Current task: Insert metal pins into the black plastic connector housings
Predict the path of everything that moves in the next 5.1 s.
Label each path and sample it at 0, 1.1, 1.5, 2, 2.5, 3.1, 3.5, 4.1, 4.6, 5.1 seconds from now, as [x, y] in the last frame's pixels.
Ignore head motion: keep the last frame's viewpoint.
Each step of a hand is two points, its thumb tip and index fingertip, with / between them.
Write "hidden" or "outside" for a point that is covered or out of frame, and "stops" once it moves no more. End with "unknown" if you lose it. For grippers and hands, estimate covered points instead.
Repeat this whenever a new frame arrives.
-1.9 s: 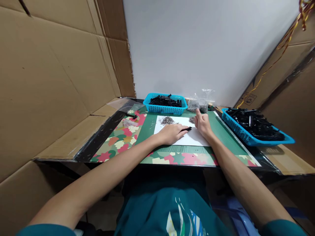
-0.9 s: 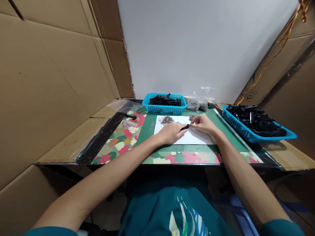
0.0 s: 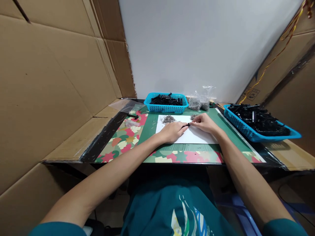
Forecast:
right hand: [189, 123]/[193, 126] [194, 110]/[200, 124] [192, 124]/[194, 127] [193, 125]/[195, 127] [193, 124]/[192, 126] [191, 124]/[193, 126] [201, 104]/[194, 117] [193, 108]/[195, 125] stops

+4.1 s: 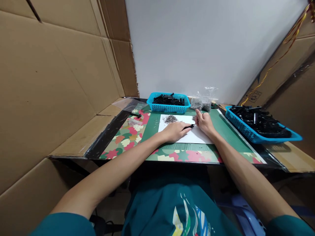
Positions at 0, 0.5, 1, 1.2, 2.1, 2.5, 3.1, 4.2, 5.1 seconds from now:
black plastic connector housing: [189, 127] [189, 127] [189, 127] [189, 127] [189, 127] [189, 126] [187, 121] [170, 109] [174, 112]
left hand: [191, 129]/[193, 125] [192, 129]/[193, 126] [192, 129]/[193, 129] [191, 127]/[191, 131] [189, 127]/[190, 131] [189, 126]/[188, 132] [188, 122]/[189, 117] [172, 108]/[175, 105] [176, 112]/[179, 108]
right hand: [195, 108]/[196, 125] [195, 109]/[198, 125] [193, 110]/[196, 126] [194, 109]/[196, 125] [194, 108]/[196, 124] [193, 108]/[195, 123] [203, 104]/[193, 118] [197, 122]/[198, 123] [196, 123]/[195, 124]

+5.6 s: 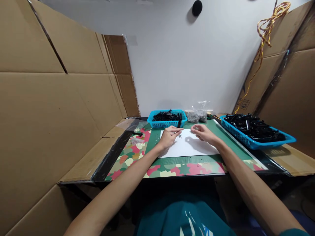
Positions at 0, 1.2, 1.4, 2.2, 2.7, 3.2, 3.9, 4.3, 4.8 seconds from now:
left hand: [184, 131]/[184, 129] [183, 131]/[184, 131] [179, 129]/[181, 129] [177, 132]/[180, 131] [183, 133]/[184, 132] [181, 130]/[183, 125] [182, 131]/[180, 134] [179, 129]/[179, 132] [175, 127]/[179, 128]
right hand: [190, 129]/[192, 132] [192, 130]/[193, 131] [196, 130]/[195, 131] [182, 136]/[186, 137] [183, 130]/[185, 132] [180, 126]/[182, 127] [182, 134]/[183, 135] [181, 132]/[180, 133] [181, 131]/[183, 133]

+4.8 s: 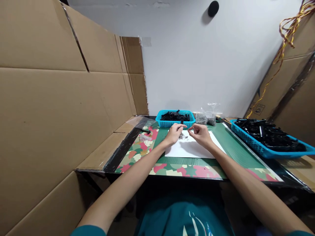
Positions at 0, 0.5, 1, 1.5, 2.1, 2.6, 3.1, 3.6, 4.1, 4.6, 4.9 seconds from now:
black plastic connector housing: [182, 124] [182, 125] [186, 126] [186, 127] [187, 129] [188, 128] [188, 131] [187, 133] [194, 140] stops
left hand: [183, 127]/[187, 128] [188, 131]/[183, 126] [188, 134]/[185, 128] [189, 134]/[185, 129] [189, 136]/[186, 131] [188, 131]/[188, 133] [186, 126]/[185, 132] [188, 136]/[186, 133] [191, 141]/[190, 141] stops
right hand: [189, 131]/[190, 133] [190, 131]/[190, 133] [190, 132]/[189, 135] [190, 134]/[189, 136] [190, 135]/[189, 138] [187, 131]/[186, 133] [186, 131]/[188, 133] [188, 133]/[189, 135] [198, 120]/[195, 133] [194, 119]/[195, 135] [192, 121]/[195, 136]

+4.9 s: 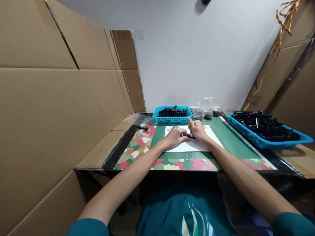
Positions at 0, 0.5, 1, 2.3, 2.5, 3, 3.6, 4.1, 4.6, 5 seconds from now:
black plastic connector housing: [190, 136] [190, 136] [190, 136] [191, 135] [191, 136] [189, 135] [189, 135] [190, 136] [192, 125] [192, 126]
left hand: [189, 138]/[187, 138] [190, 138]/[187, 138] [189, 137]/[188, 138] [188, 137]/[187, 137] [189, 137]/[187, 137] [189, 137]/[187, 137] [190, 136]/[188, 138] [189, 136]/[188, 136] [187, 129]/[187, 126] [185, 129]/[187, 127]
right hand: [187, 116]/[191, 131] [188, 117]/[191, 131] [188, 117]/[191, 131] [195, 115]/[193, 129] [194, 115]/[194, 130] [190, 117]/[192, 132] [188, 117]/[191, 133] [192, 116]/[192, 131] unknown

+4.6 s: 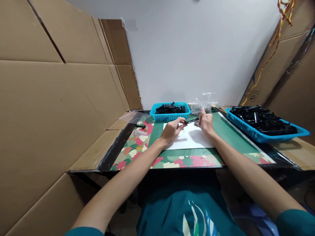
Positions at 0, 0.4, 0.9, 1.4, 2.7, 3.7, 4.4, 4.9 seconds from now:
black plastic connector housing: hidden hidden hidden hidden hidden [171, 103] [163, 108] [173, 117]
left hand: [185, 126]/[185, 123] [184, 126]/[186, 124] [183, 126]/[186, 124] [182, 125]/[183, 122] [177, 124]/[182, 123] [172, 110]/[171, 108] [163, 105]/[162, 107] [173, 112]/[173, 115]

